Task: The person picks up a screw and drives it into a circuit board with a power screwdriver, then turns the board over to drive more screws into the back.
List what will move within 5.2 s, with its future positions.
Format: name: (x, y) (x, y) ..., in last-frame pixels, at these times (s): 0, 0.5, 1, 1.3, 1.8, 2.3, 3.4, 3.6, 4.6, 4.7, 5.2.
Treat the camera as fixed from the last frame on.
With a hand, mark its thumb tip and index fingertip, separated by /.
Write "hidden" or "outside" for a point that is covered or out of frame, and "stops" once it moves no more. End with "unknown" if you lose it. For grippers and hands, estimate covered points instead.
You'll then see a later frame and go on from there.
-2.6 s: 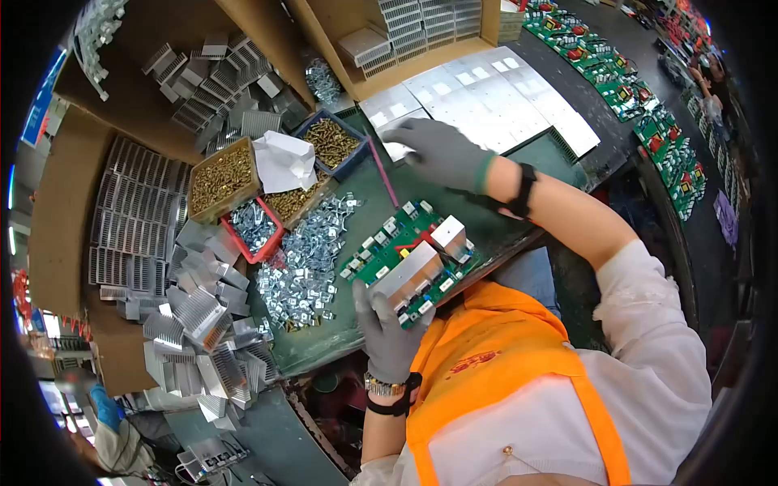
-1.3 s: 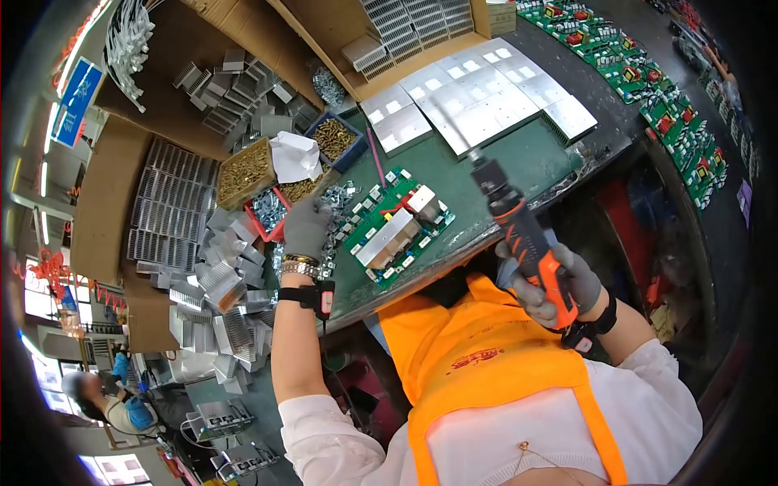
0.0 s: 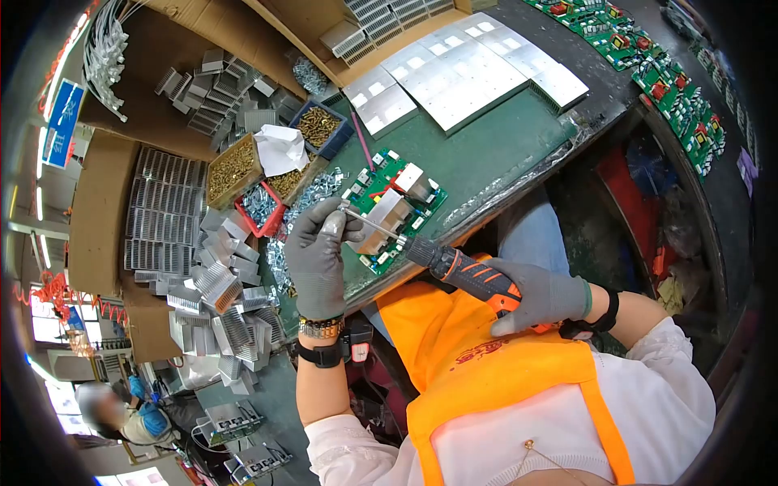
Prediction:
green circuit board with heat sinks: (390, 210) (390, 210) (390, 210) (397, 204) (397, 200) (395, 200) (398, 199) stops
orange and black power screwdriver: (474, 277) (481, 284) (504, 290) (517, 294) (502, 290) (496, 289) (494, 292) (493, 292) (495, 293) (494, 292) (485, 293)
small screw with metal clip: (344, 209) (351, 215) (389, 213) (413, 224) (405, 223) (406, 223) (414, 223) (414, 224) (417, 225) (417, 224) (408, 222)
left hand: (337, 215)/(340, 202) (347, 223)/(348, 208) (375, 229)/(375, 207) (402, 238)/(387, 192) (400, 236)/(387, 190) (398, 228)/(386, 190) unknown
right hand: (496, 335)/(476, 280) (501, 342)/(484, 284) (530, 341)/(503, 308) (531, 338)/(514, 298) (510, 331)/(501, 300) (507, 329)/(500, 302) (507, 326)/(503, 314) (507, 327)/(501, 315) (513, 321)/(506, 315) (512, 321)/(506, 314) (502, 336)/(496, 319)

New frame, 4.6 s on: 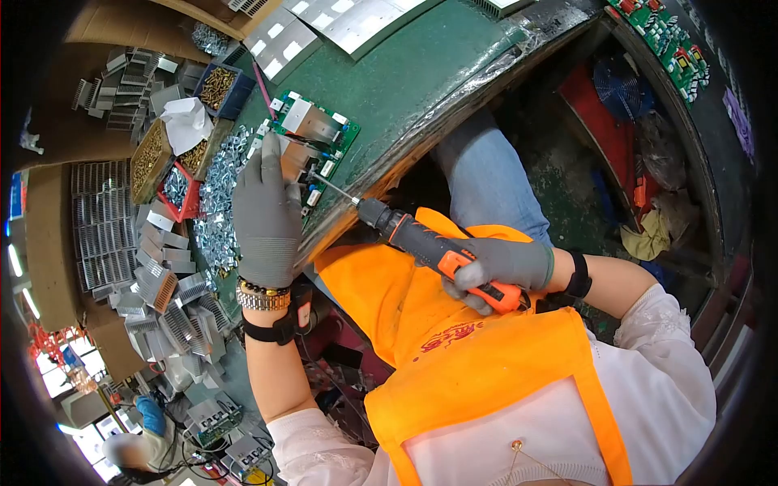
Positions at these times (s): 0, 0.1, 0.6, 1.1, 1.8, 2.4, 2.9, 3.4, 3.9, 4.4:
green circuit board with heat sinks: (303, 147) (303, 147) (306, 142) (296, 153) (288, 165) stops
orange and black power screwdriver: (429, 247) (428, 246) (420, 246) (430, 242) (439, 249) (424, 259) (395, 275) (397, 296) (404, 293) (406, 290)
small screw with metal clip: hidden hidden hidden hidden hidden (188, 149) (228, 210) (239, 226) stops
left hand: (290, 183)/(271, 132) (288, 182)/(273, 129) (283, 182)/(272, 125) (268, 178)/(253, 126) (230, 158)/(230, 154) (187, 152)/(192, 144) (217, 217)/(223, 192) (230, 238)/(225, 223) (234, 231)/(235, 216) (234, 232)/(237, 214)
right hand: (456, 285)/(451, 273) (455, 286)/(451, 273) (447, 304)/(440, 278) (466, 299)/(437, 271) (478, 318)/(448, 273) (455, 333)/(431, 277) (428, 354)/(409, 281) (447, 369)/(412, 322) (436, 371)/(414, 300) (437, 371)/(422, 295)

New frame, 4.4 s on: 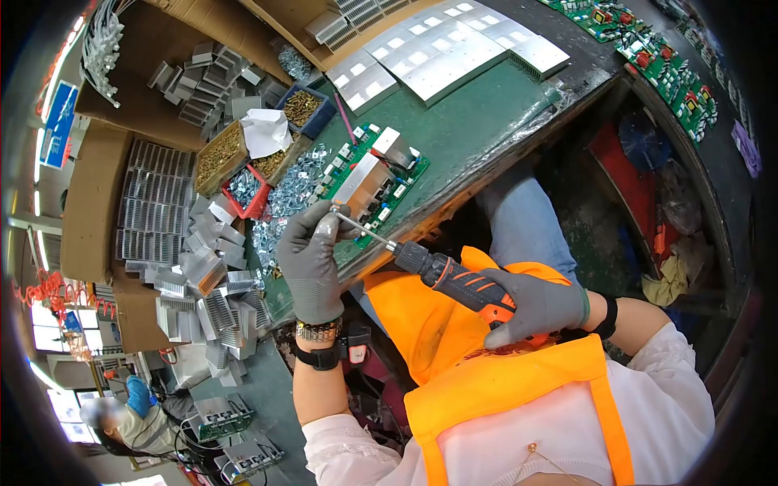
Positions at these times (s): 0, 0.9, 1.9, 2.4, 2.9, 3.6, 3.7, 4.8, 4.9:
orange and black power screwdriver: (466, 284) (489, 280) (467, 274) (466, 277) stops
small screw with metal clip: (334, 210) (374, 208) stops
left hand: (327, 218)/(330, 205) (341, 224)/(342, 203) (362, 221)/(346, 180) (362, 220)/(348, 181) (360, 219)/(347, 178) (360, 221)/(346, 180) (360, 219)/(347, 179) (348, 220)/(345, 179) (348, 221)/(345, 178)
right hand: (488, 350)/(474, 294) (511, 336)/(493, 295) (482, 320)/(482, 294) (483, 322)/(473, 296) (482, 324)/(472, 297) (478, 323)/(475, 306) (477, 321)/(475, 304) (477, 321)/(468, 301) (477, 321)/(469, 300)

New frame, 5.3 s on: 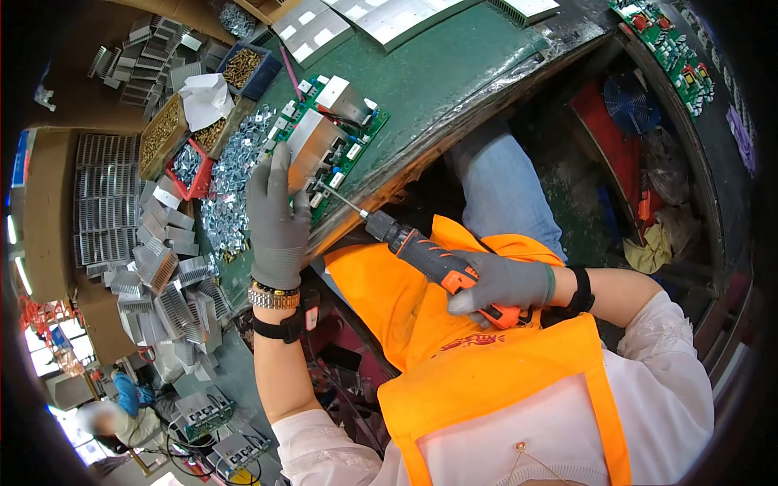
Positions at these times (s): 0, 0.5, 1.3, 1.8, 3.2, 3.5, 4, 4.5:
orange and black power screwdriver: (430, 256) (431, 258) (427, 260) (427, 258) (458, 184) (452, 185) (444, 186) (409, 222)
small brass screw: hidden hidden hidden hidden hidden hidden (223, 60) (234, 180)
left hand: (295, 194)/(283, 143) (292, 195)/(281, 144) (296, 197)/(282, 141) (297, 197)/(282, 141) (248, 61)/(250, 60) (242, 64)/(240, 59) (216, 67)/(217, 58) (213, 175)/(241, 181)
right hand: (454, 313)/(454, 285) (451, 313)/(445, 285) (444, 320)/(444, 282) (447, 314)/(446, 289) (506, 259)/(466, 218) (499, 260)/(462, 219) (489, 266)/(442, 209) (451, 295)/(424, 230)

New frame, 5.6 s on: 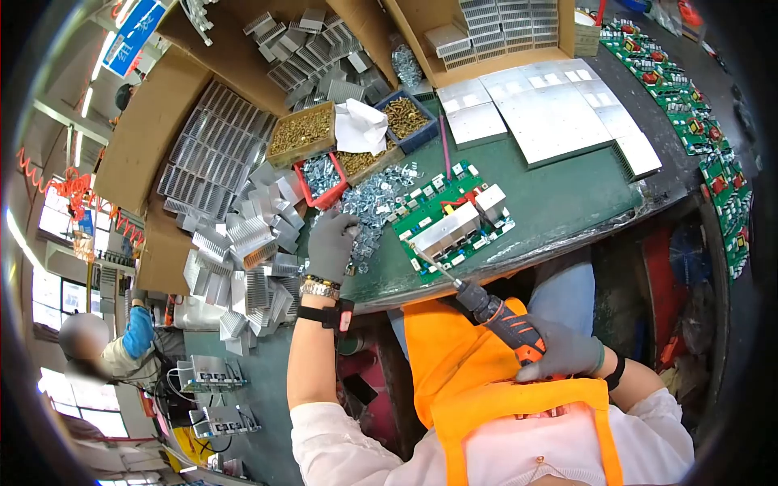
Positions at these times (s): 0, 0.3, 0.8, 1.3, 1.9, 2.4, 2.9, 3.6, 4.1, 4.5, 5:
green circuit board with heat sinks: (452, 224) (452, 224) (452, 224) (462, 218) (461, 219) (464, 215) (464, 215) (466, 214) (473, 212) (469, 218) (526, 238)
orange and black power screwdriver: (511, 328) (505, 326) (510, 324) (560, 316) (568, 300) (569, 302) (564, 299) (556, 311) (557, 308) (558, 313) (604, 317)
small brass screw: (413, 248) (399, 241) (408, 232) (486, 227) (499, 225) (496, 227) (496, 223) (498, 222) (499, 217) hidden hidden
small metal clip: hidden (375, 246) (403, 226) (483, 223) (497, 225) (495, 226) hidden hidden hidden hidden hidden
left hand: (355, 230)/(355, 222) (379, 232)/(373, 225) (403, 236)/(397, 215) (456, 237)/(461, 212) (502, 239)/(490, 186) (500, 238)/(490, 185) (497, 227)/(487, 184) (496, 225)/(487, 185) (498, 223)/(487, 185) (497, 224)/(488, 187) (528, 285)/(504, 266)
right hand: (518, 380)/(510, 338) (518, 380)/(506, 336) (521, 377)/(509, 335) (564, 366)/(560, 323) (573, 346)/(571, 307) (574, 347)/(573, 307) (566, 343)/(566, 303) (566, 355)/(550, 333) (567, 354)/(545, 334) (567, 354)/(545, 335) (619, 365)/(589, 327)

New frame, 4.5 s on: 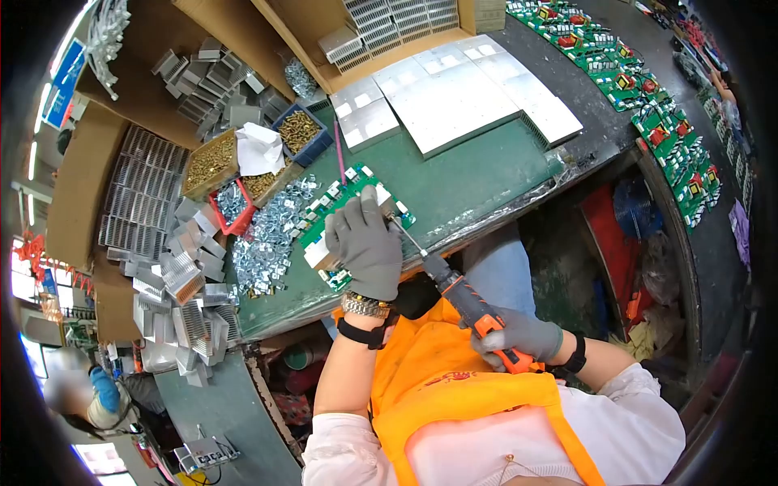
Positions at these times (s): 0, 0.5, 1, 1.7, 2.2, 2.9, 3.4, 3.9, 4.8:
green circuit board with heat sinks: (350, 225) (397, 239) (362, 228) (342, 204) stops
orange and black power screwdriver: (470, 304) (521, 302) (526, 279) (477, 251) (482, 250) (447, 267) (382, 287) (369, 287) (355, 290)
small brass screw: hidden hidden hidden hidden hidden hidden (245, 210) (234, 214) (231, 236)
left hand: (392, 222)/(371, 189) (428, 281)/(394, 267) (315, 236)/(320, 229) (299, 136)/(301, 136) (255, 176)/(255, 170) (254, 174)/(250, 169) (224, 194)/(238, 194) (216, 210)/(237, 213) (215, 222)/(234, 230)
right hand: (485, 347)/(464, 327) (545, 354)/(509, 314) (541, 325)/(510, 288) (491, 314)/(466, 274) (494, 310)/(469, 260) (460, 335)/(436, 273) (400, 352)/(382, 284) (382, 355)/(370, 290) (369, 357)/(366, 291)

